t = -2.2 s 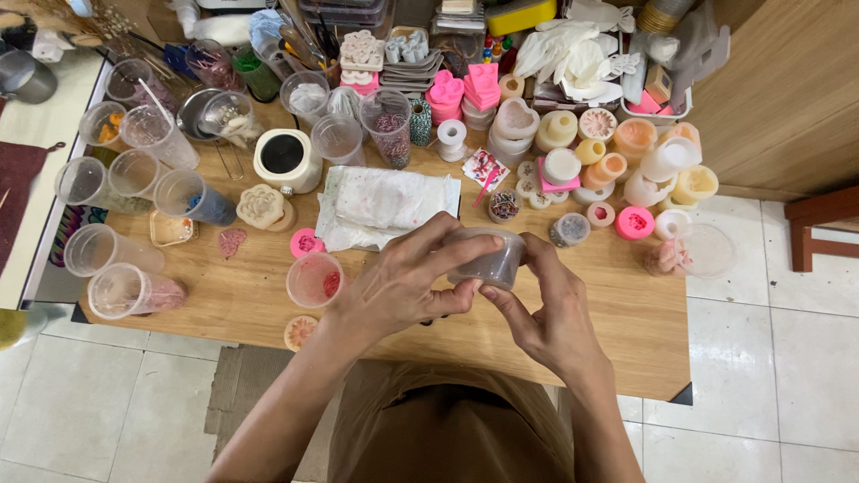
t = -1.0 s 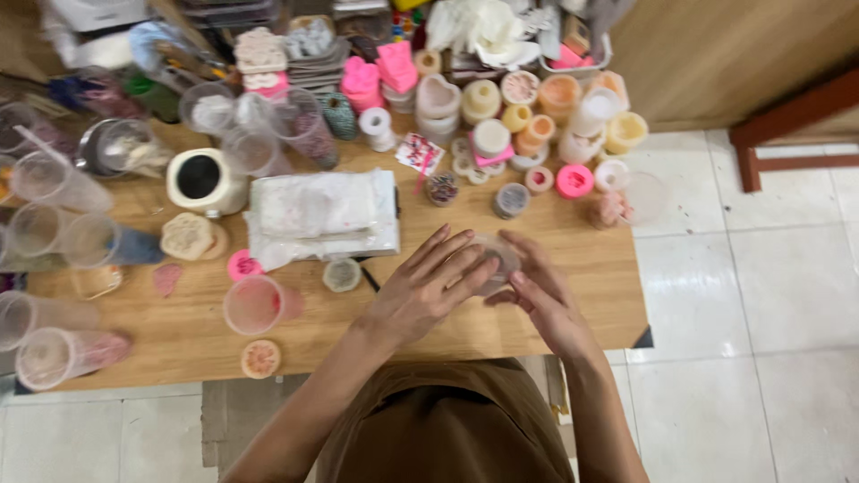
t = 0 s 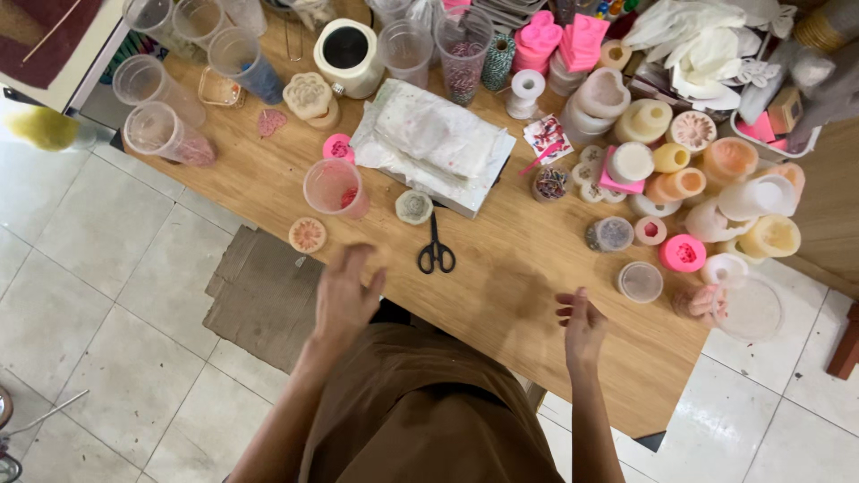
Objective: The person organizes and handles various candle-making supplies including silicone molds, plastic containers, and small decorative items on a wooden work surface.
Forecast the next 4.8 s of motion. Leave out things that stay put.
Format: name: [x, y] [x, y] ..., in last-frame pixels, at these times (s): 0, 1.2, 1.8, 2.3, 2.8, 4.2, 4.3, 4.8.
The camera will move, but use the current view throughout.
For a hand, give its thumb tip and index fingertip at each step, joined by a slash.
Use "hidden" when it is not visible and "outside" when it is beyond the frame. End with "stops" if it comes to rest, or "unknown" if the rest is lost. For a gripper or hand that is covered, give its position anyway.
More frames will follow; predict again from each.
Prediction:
pale translucent rose silicone mold: [413, 207] [385, 215] [308, 162] [329, 180] [257, 156] [577, 235] [589, 235] [624, 243]
round peach flower silicone mold: [307, 235] [307, 235] [307, 235] [307, 235] [290, 235] [704, 248] [711, 244] [697, 242]
left hand: [386, 270]/[377, 255] [330, 170]/[341, 139] [302, 168]/[303, 139] [316, 190]/[332, 165] [225, 136]/[263, 142] [557, 202]/[568, 211] [571, 203]/[582, 213] [611, 208]/[620, 225]
right hand: [586, 293]/[562, 301] [398, 219]/[397, 224] [354, 177]/[360, 172] [380, 211]/[384, 204] [293, 262]/[284, 220] [679, 234]/[727, 258] [673, 234]/[731, 238] [679, 253]/[704, 242]

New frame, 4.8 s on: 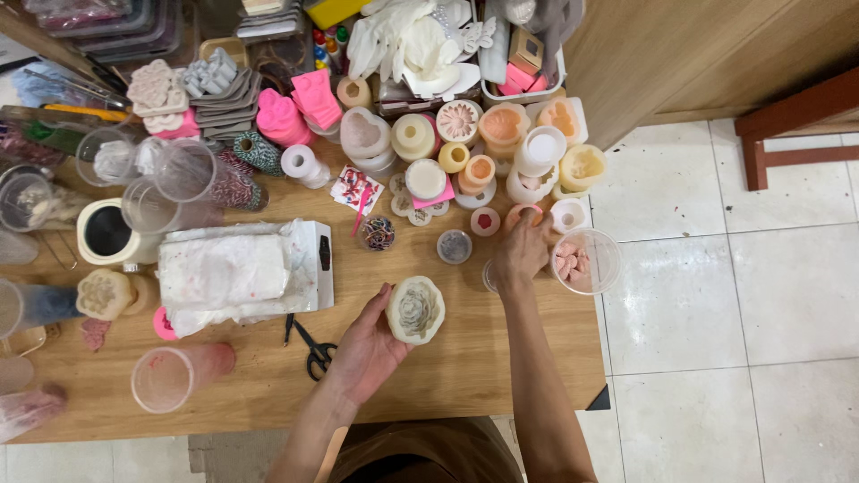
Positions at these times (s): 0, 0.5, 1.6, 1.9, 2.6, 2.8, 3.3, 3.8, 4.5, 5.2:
pale translucent rose silicone mold: [415, 310] [424, 263] [443, 225] [434, 227] stops
black scissors: [315, 352] [315, 352] [315, 352] [315, 352] [317, 346] [322, 356] [304, 384] outside outside outside
black tweezers: [289, 327] [289, 327] [289, 327] [289, 327] [289, 327] [290, 310] [244, 420] outside outside outside
small lidded jar of silver beads: [454, 247] [454, 247] [469, 261] [469, 264] [452, 266] stops
left hand: [381, 288]/[408, 288] [400, 244]/[420, 244] [440, 237]/[434, 231] [356, 317]/[355, 308] [283, 333]/[273, 332] [289, 321]/[282, 320] [219, 441]/[220, 447] outside outside outside
right hand: [513, 239]/[527, 217] [482, 261]/[481, 250] [459, 279]/[473, 239] [422, 274]/[432, 276] [311, 372]/[332, 342] [317, 381]/[338, 360] [322, 396]/[314, 389] [25, 253]/[28, 218] [6, 70]/outside outside

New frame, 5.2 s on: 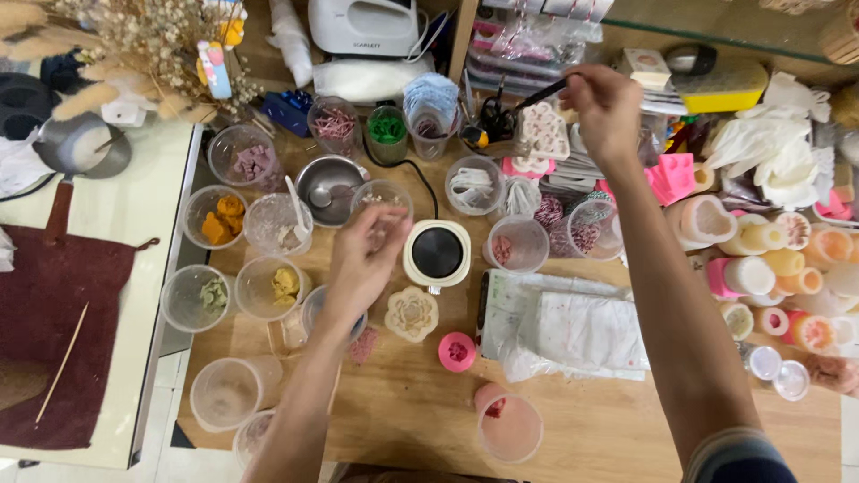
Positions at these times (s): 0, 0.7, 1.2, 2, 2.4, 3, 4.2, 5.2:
tall clear cup with pale pink wax bits: [515, 246] [514, 241] [615, 303] [674, 414] [700, 420] [700, 420] [764, 396] [768, 391]
small round pink silicone mold: [456, 352] [456, 352] [456, 352] [469, 345] [801, 354] [822, 332] [821, 320] [821, 320]
clear cup with red wax bits: [507, 424] [507, 424] [507, 424] [507, 424] [507, 424] [507, 424] [507, 424] [531, 411]
thin pink plastic scraper: [638, 274] [638, 274] [638, 274] [638, 274] [638, 274] [638, 274] [638, 274] [703, 258]
left hand: [408, 225]/[407, 215] [420, 320]/[419, 314] [443, 377]/[444, 356] [497, 379]/[476, 336] [817, 389]/[843, 329] [816, 350]/[851, 315] [582, 382]/[571, 374] [557, 404]/[548, 389]
right hand: [573, 80]/[565, 74] [499, 275]/[505, 252] [634, 371]/[642, 362] [692, 459]/[717, 438] outside outside [772, 418]/[837, 383] [692, 278]/[701, 278]

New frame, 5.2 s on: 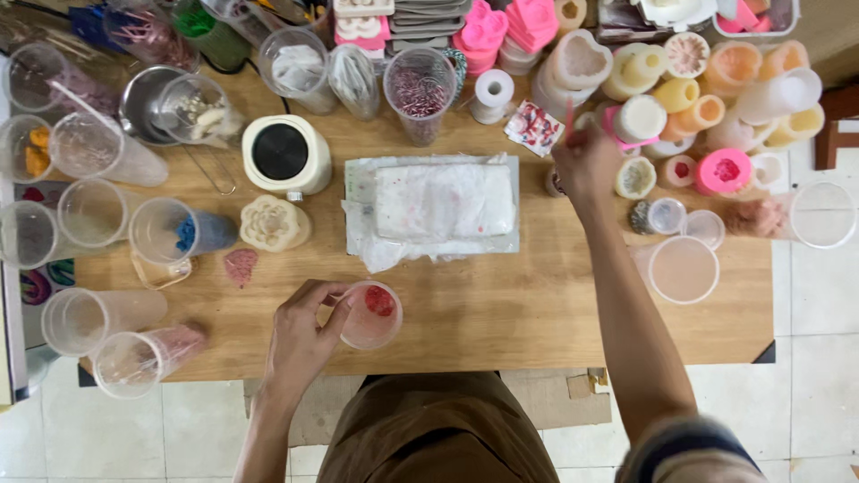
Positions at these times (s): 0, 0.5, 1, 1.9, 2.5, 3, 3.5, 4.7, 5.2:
clear cup with red wax bits: [369, 314] [367, 320] [368, 321] [299, 381] [291, 424] [298, 426] [322, 410] [311, 403] [311, 401]
thin pink plastic scraper: [568, 123] [586, 227] [538, 245] [437, 291] [436, 281] [384, 273] [374, 270] [394, 250] [350, 281]
left hand: [350, 300]/[346, 287] [367, 304]/[365, 291] [336, 316]/[325, 298] [266, 381]/[272, 373] [260, 432]/[260, 416] [275, 422]/[279, 404] [302, 404]/[308, 393] [289, 399]/[293, 384] [291, 396]/[295, 382]
right hand: [560, 149]/[572, 147] [590, 244]/[587, 237] [537, 253]/[546, 250] [449, 304]/[452, 304] [440, 296]/[443, 302] [394, 281]/[393, 277] [383, 278]/[379, 275] [399, 257]/[394, 256] [366, 283]/[358, 276]

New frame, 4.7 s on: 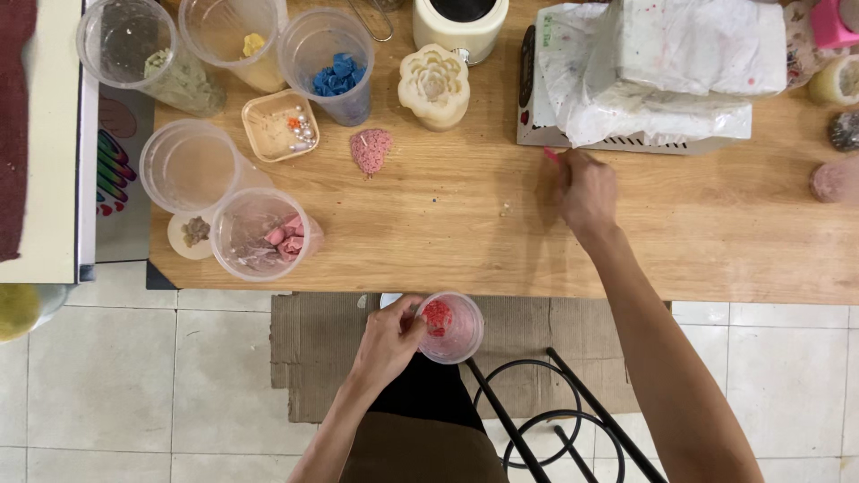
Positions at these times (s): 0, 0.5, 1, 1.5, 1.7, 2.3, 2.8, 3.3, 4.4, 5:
clear cup with red wax bits: [447, 326] [448, 324] [449, 324] [468, 332] [483, 323] [500, 309] [504, 305] [493, 302] [456, 308] [444, 306]
thin pink plastic scraper: [552, 157] [497, 188] [532, 184] [566, 210] [631, 190] [627, 212] [588, 244] [547, 249] [500, 134] [493, 123]
left hand: [422, 317]/[422, 303] [426, 314]/[427, 299] [425, 316]/[426, 299] [447, 322]/[448, 308] [463, 321]/[463, 304] [479, 306]/[477, 290] [482, 305]/[478, 287] [472, 300]/[470, 284] [429, 300]/[432, 295] [420, 295]/[422, 294]
right hand: [560, 163]/[550, 164] [523, 186]/[512, 179] [543, 199]/[535, 191] [591, 226]/[578, 219] [630, 208]/[622, 203] [633, 232]/[627, 221] [601, 254]/[590, 239] [569, 259]/[562, 244] [512, 151]/[509, 133] [501, 142]/[491, 130]

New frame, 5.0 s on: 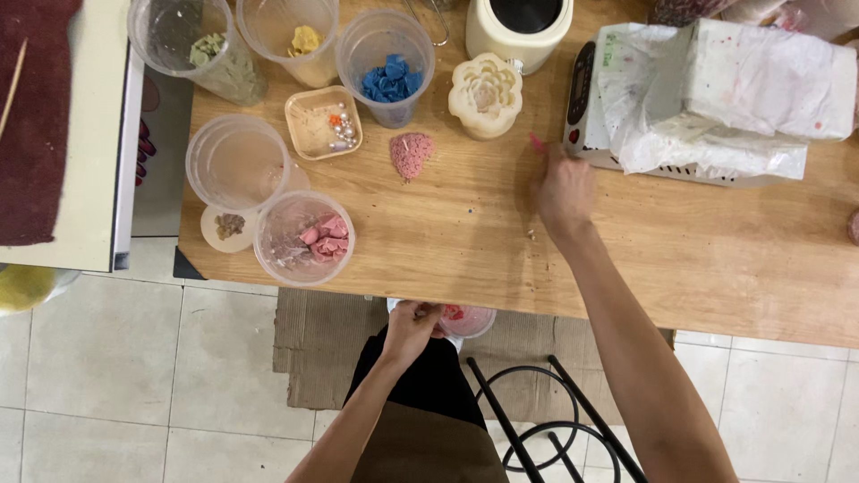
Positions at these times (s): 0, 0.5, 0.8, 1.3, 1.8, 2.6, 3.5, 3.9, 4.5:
clear cup with red wax bits: [464, 319] [455, 314] [452, 315] [454, 313] [447, 311] [451, 309] [443, 306] [431, 298] [417, 293]
thin pink plastic scraper: [537, 142] [489, 193] [493, 197] [479, 202] [455, 243] [495, 230] [445, 210] [442, 221] [411, 190]
left hand: [441, 306]/[442, 305] [429, 306]/[433, 303] [428, 307]/[430, 297] [428, 307]/[431, 300] [422, 304]/[426, 297] [426, 305]/[427, 292] [420, 301]/[419, 284] [404, 295]/[404, 279] [393, 290]/[396, 275]
right hand: [543, 162]/[534, 149] [508, 214]/[506, 205] [516, 214]/[508, 205] [501, 215]/[495, 210] [490, 246]/[458, 236] [517, 243]/[498, 234] [468, 223]/[459, 210] [480, 237]/[466, 219] [429, 195]/[424, 189]

